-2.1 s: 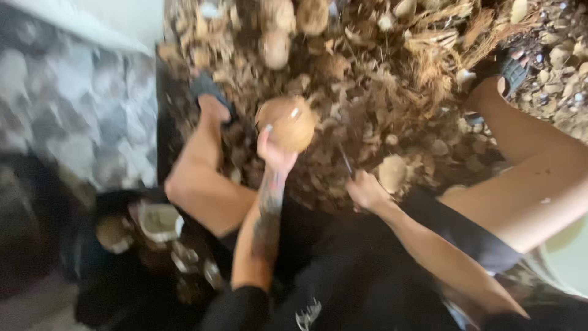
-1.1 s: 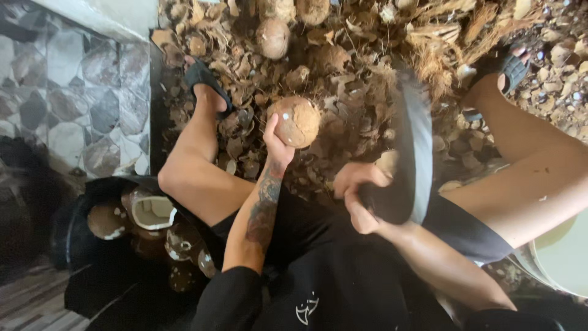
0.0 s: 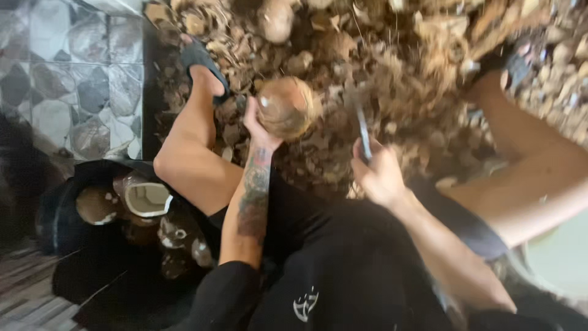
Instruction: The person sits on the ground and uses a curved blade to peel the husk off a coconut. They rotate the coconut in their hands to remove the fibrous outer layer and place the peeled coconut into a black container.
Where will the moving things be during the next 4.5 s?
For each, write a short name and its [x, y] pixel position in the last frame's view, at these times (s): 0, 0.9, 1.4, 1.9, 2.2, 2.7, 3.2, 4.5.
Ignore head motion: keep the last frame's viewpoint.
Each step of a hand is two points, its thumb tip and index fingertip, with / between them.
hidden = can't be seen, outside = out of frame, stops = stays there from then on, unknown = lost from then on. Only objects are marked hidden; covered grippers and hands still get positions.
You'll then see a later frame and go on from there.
brown coconut with white spots: [284, 108] [301, 112] [301, 116] [298, 113] [303, 116] [298, 110] [297, 105] [307, 111]
curved steel blade: [362, 129] [333, 141] [369, 161] [427, 157] [340, 141] [459, 133] [342, 144] [343, 140]
left hand: [249, 95]/[271, 87] [282, 101]/[298, 100] [278, 106]/[292, 102] [279, 98]/[294, 95] [291, 105]/[293, 100] [273, 102]/[290, 96] [270, 96]/[286, 92] [298, 102]/[299, 93]
right hand: [358, 160]/[358, 167] [341, 172]/[344, 179] [377, 171]/[372, 165] [384, 157]/[385, 167] [341, 173]/[343, 178] [363, 182]/[369, 192] [342, 173]/[341, 183] [344, 186]/[349, 175]

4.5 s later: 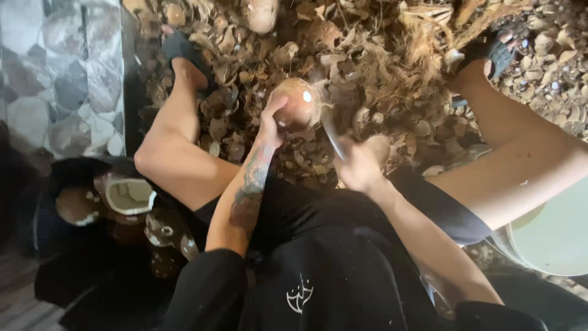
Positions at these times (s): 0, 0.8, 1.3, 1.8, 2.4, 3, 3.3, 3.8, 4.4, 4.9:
brown coconut with white spots: [296, 105] [291, 107] [288, 106] [292, 107] [293, 115] [300, 123] [288, 113] [293, 109] [292, 118] [287, 114]
curved steel blade: [333, 133] [336, 129] [334, 146] [443, 208] [331, 118] [352, 142] [383, 111] [336, 128] [423, 182] [411, 136]
left hand: [286, 96]/[288, 87] [268, 102]/[281, 92] [256, 89]/[275, 87] [269, 94]/[288, 95] [261, 104]/[285, 96] [287, 106]/[298, 105] [271, 99]/[289, 103] [281, 108]/[291, 106] [275, 102]/[289, 105] [270, 102]/[282, 101]
right hand: [334, 179]/[339, 168] [336, 169]/[340, 175] [326, 170]/[334, 174] [342, 173]/[349, 177] [316, 160]/[326, 164] [352, 176]/[352, 169] [349, 167]/[352, 182] [327, 165]/[336, 169] [338, 168]/[337, 164] [347, 156]/[346, 166]

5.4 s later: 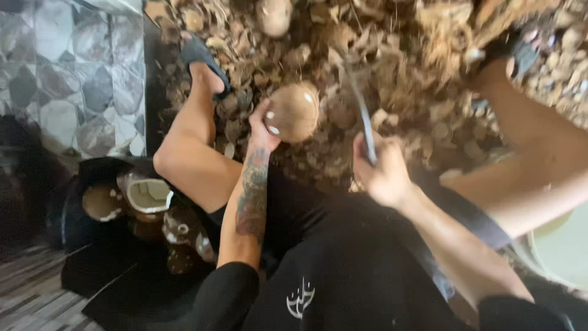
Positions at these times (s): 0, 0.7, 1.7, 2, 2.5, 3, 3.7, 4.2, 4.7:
brown coconut with white spots: [293, 112] [298, 112] [297, 103] [295, 101] [295, 103] [298, 107] [285, 110] [266, 103] [239, 115]
curved steel blade: [362, 112] [410, 115] [339, 135] [359, 115] [342, 135] [325, 120] [386, 108] [404, 50] hidden
left hand: [270, 99]/[282, 97] [286, 100]/[293, 100] [277, 98]/[287, 95] [263, 94]/[280, 89] [264, 99]/[280, 90] [273, 98]/[290, 98] [260, 104]/[271, 96] [234, 101]/[248, 89] [210, 123]/[224, 104]
right hand: [363, 164]/[358, 161] [384, 135]/[379, 135] [341, 169]/[344, 175] [343, 152]/[347, 157] [334, 168]/[342, 172] [339, 170]/[343, 163] [370, 127]/[374, 129] [387, 91]/[399, 75] [350, 71]/[355, 62]

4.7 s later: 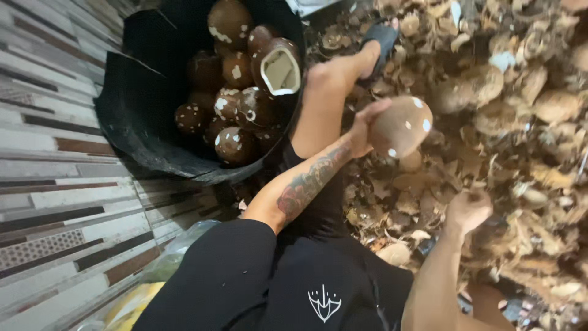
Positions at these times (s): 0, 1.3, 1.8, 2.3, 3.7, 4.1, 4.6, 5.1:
brown coconut with white spots: [401, 126] [270, 16] [251, 19] stops
curved steel blade: hidden [456, 208] [495, 214] [469, 222] [525, 257] stops
curved coconut shell fragment: hidden hidden hidden [411, 183] [411, 183] [449, 140] [473, 118] [473, 118]
left hand: [387, 106]/[404, 108] outside outside [450, 131]/[442, 135] [390, 167]/[362, 165] [425, 152]/[393, 141] [440, 121]/[415, 115] [470, 111]/[456, 81]
right hand: [466, 196]/[474, 197] [282, 30]/[284, 1] [448, 206]/[457, 208] [426, 233]/[442, 241] [460, 238]/[443, 245] [478, 198]/[457, 192] [505, 184]/[500, 188] [484, 115]/[520, 110]

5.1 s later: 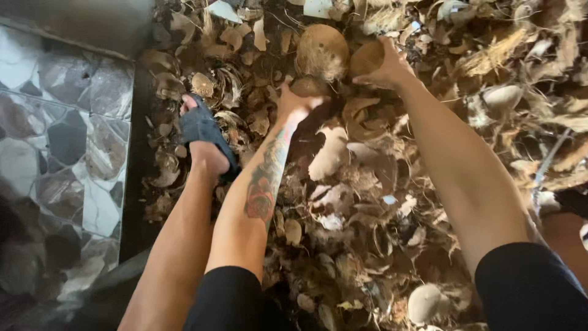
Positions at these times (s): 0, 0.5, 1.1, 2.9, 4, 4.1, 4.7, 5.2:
round brown coconut: [308, 92] [285, 96] [311, 223] [313, 240] stops
rough fibrous coconut: [371, 60] [389, 39] [434, 237] [453, 252] stops
large coconut with husk tuft: [322, 52] [322, 52] [322, 52] hidden hidden hidden [421, 213] [421, 213]
curved coconut shell fragment: [328, 154] [328, 154] [328, 154] [328, 154] [328, 154] [324, 123] hidden hidden
left hand: [330, 100]/[289, 75] [309, 102]/[268, 80] [338, 256]/[312, 199] unknown
right hand: [348, 84]/[376, 33] [371, 72]/[410, 10] [420, 265]/[429, 212] unknown

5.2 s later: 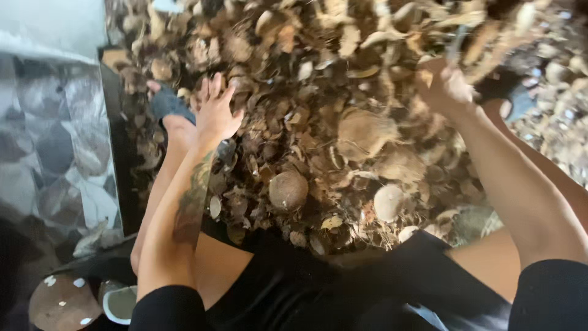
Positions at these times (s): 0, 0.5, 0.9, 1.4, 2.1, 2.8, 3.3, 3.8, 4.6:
curved steel blade: [457, 44] [457, 44] [452, 59] [446, 76] [445, 64] [390, 127] [355, 137] [379, 167] [373, 146]
round brown coconut: [288, 190] [288, 190] [288, 178] [287, 181] [281, 183] [307, 167] [319, 203] [307, 174] [291, 160]
left hand: [247, 110]/[235, 85] [290, 172]/[278, 152] [308, 201]/[278, 170] [307, 198]/[277, 168] [306, 179]/[283, 166] [292, 174]/[302, 155] [299, 198]/[315, 188] [271, 176]/[293, 166] [260, 173]/[279, 156]
right hand: [413, 76]/[420, 56] [397, 168]/[398, 154] [389, 196]/[379, 180] [457, 126]/[458, 122] [441, 114]/[447, 96] [379, 225]/[382, 222] [343, 241]/[362, 218] [368, 258]/[370, 261] [366, 282]/[367, 290]

